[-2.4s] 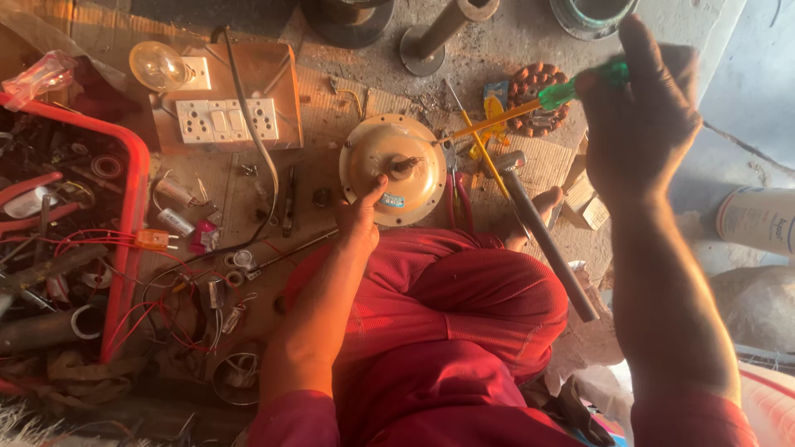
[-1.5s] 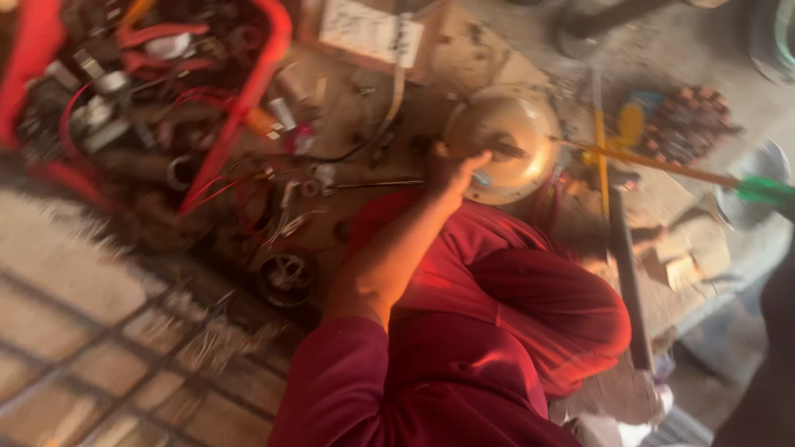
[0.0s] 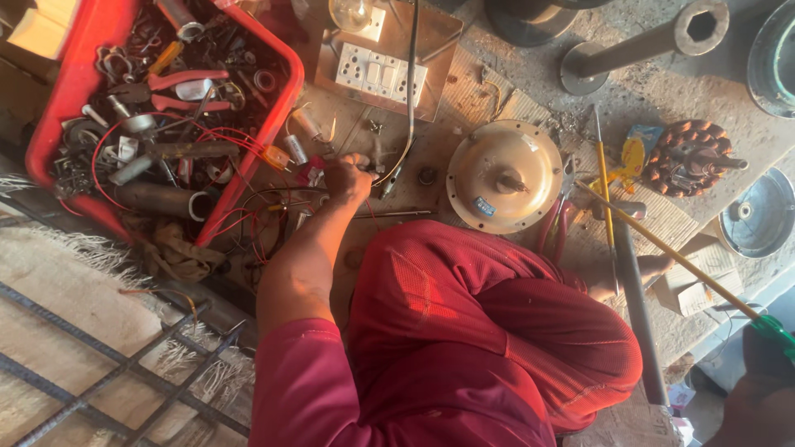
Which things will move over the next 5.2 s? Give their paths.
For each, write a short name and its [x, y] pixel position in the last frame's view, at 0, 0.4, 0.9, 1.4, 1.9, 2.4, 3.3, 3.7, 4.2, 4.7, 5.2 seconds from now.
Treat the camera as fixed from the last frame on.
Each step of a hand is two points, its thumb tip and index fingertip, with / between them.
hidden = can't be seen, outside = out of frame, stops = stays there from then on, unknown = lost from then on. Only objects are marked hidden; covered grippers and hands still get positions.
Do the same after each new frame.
long yellow screwdriver with green handle: [696, 271] [684, 280] [670, 297] [689, 300] [684, 289] [672, 283] [630, 261] [619, 257] stops
left hand: [376, 175]/[365, 165] [370, 168]/[369, 160] [377, 173]/[364, 164] [352, 168]/[353, 163] [487, 217]/[489, 214] [460, 203]/[459, 198] [462, 198]/[455, 197] [462, 192]/[452, 193] [457, 188]/[451, 184] [463, 197]/[461, 190] [463, 193]/[461, 188]
right hand: [790, 364]/[786, 349] [785, 360]/[765, 345] [753, 364]/[770, 369] [772, 376]/[773, 379] [758, 372]/[748, 370] [743, 364]/[740, 366] [674, 319]/[671, 313] stops

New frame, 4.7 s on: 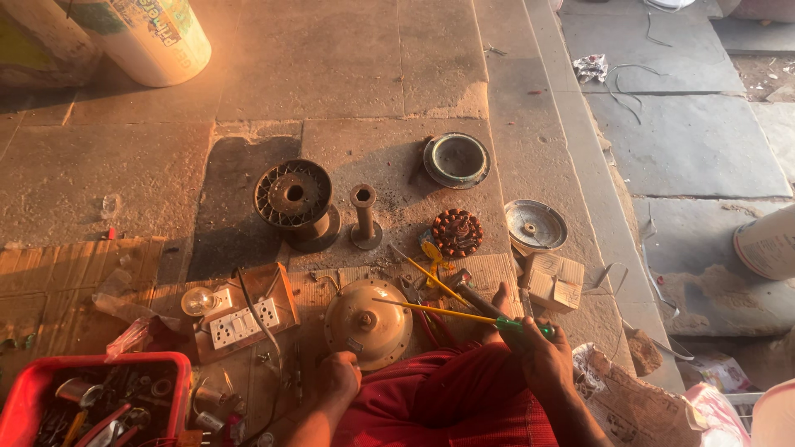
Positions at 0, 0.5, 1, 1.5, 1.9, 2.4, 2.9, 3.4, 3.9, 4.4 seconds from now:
long yellow screwdriver with green handle: [465, 315] [465, 314] [469, 315] [464, 314] [464, 315] [463, 310] [578, 282] [517, 359] [488, 363] [487, 362]
left hand: [356, 364]/[353, 360] [356, 360]/[354, 359] [357, 362]/[355, 359] [359, 366]/[356, 366] [358, 366]/[350, 377] [357, 366]/[350, 373] [331, 308]/[319, 316] [364, 318]/[355, 327] [354, 328]/[349, 330] [297, 295]/[297, 294]
right hand: [530, 320]/[532, 318] [529, 319]/[532, 318] [532, 321]/[530, 322] [531, 323]/[539, 320] [530, 322]/[536, 320] [531, 320]/[537, 317] [609, 380]/[611, 370] [589, 425]/[576, 396] [550, 411]/[539, 391] [542, 402]/[532, 382]

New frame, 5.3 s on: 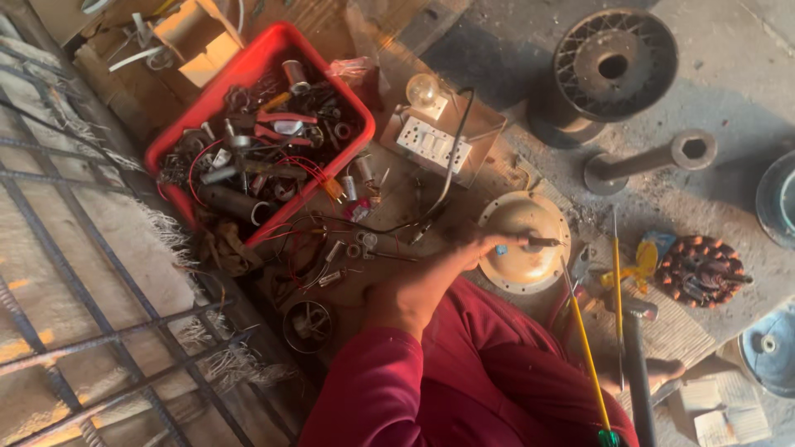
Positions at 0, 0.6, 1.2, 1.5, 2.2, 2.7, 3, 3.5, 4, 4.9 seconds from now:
beige round fan motor housing: [523, 242] [490, 207] [505, 213] [509, 214] [518, 211] [510, 215] [518, 211] stops
long yellow screwdriver with green handle: [591, 370] [561, 370] [551, 362] [549, 361] [540, 355] [537, 351] [530, 345] [542, 342] [546, 347] [532, 351]
left hand: [522, 245]/[504, 238] [499, 227]/[485, 196] [505, 221]/[478, 167] [503, 223]/[483, 175] [532, 215]/[499, 170] [521, 219]/[494, 179] [531, 217]/[498, 180] [530, 210]/[500, 175] [531, 213]/[498, 172] [532, 200]/[488, 161]
right hand: [576, 364]/[579, 345] [587, 434]/[590, 411] [573, 433]/[585, 415] [569, 432]/[581, 413] [561, 421]/[569, 400] [554, 411]/[567, 390] [543, 399]/[552, 386] [579, 390]/[562, 386] [558, 409]/[578, 391] [553, 434]/[556, 434]

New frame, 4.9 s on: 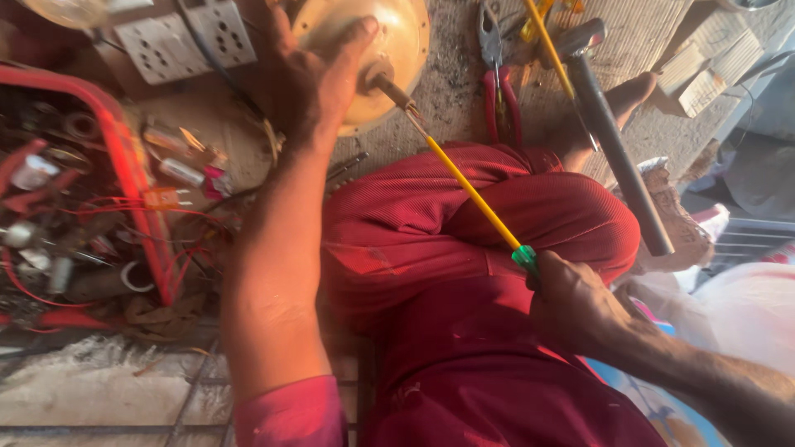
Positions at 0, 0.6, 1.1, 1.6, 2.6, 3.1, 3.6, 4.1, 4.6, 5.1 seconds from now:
beige round fan motor housing: [358, 60] [359, 47] [360, 37] [427, 70] [464, 84] [381, 109] [375, 103] [377, 105] [372, 107] [363, 99]
long yellow screwdriver with green handle: [484, 209] [489, 199] [519, 176] [568, 235] [627, 213] [515, 233] [509, 232] [508, 233] [514, 223] [499, 229]
right hand: [541, 286]/[544, 282] [538, 286]/[543, 281] [563, 276]/[556, 270] [605, 344]/[595, 328] [604, 306]/[601, 277] [562, 294]/[560, 263] [550, 284]/[547, 255] [547, 288]/[544, 257] [571, 262]/[550, 247] [559, 297]/[557, 288]

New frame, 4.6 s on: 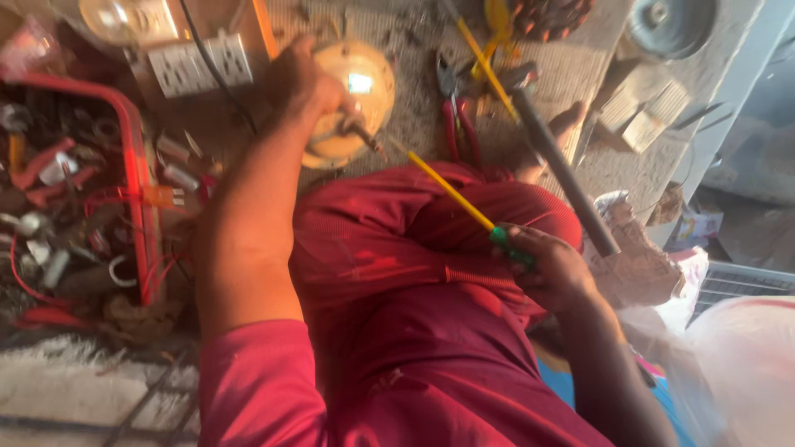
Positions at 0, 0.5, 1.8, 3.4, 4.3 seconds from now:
beige round fan motor housing: [342, 103] [335, 97] [336, 99] hidden [397, 116]
long yellow screwdriver with green handle: [466, 204] [453, 209] [453, 209] [439, 197] [536, 192]
left hand: [355, 107]/[307, 37] [337, 85]/[307, 33] [338, 89]/[301, 43] unknown
right hand: [515, 234]/[499, 226] [507, 267]/[505, 260] [491, 288]/[507, 263] [478, 294]/[461, 262] [536, 290]/[533, 273]

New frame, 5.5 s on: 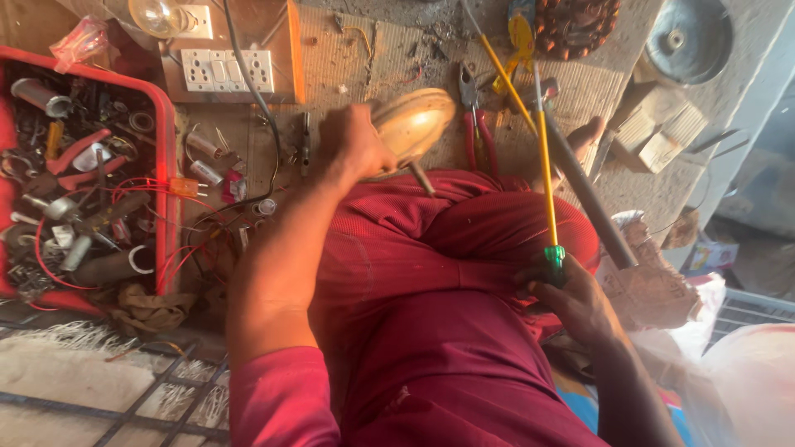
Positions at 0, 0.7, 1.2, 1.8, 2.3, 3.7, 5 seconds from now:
beige round fan motor housing: [402, 132] [381, 100] [380, 98] stops
long yellow screwdriver with green handle: [549, 199] [500, 210] [494, 207] [494, 204] [493, 199] [487, 195] [495, 199]
left hand: [391, 165]/[374, 111] [382, 102]/[362, 39] [380, 98]/[364, 35] [386, 98]/[365, 32] [382, 82]/[367, 32] [387, 82]/[358, 37] [395, 93]/[360, 32]
right hand: [534, 287]/[533, 265] [533, 273]/[539, 245] [528, 267]/[535, 241] [527, 262]/[535, 237] [528, 264]/[537, 228] [516, 252]/[523, 234] [529, 257]/[537, 229]

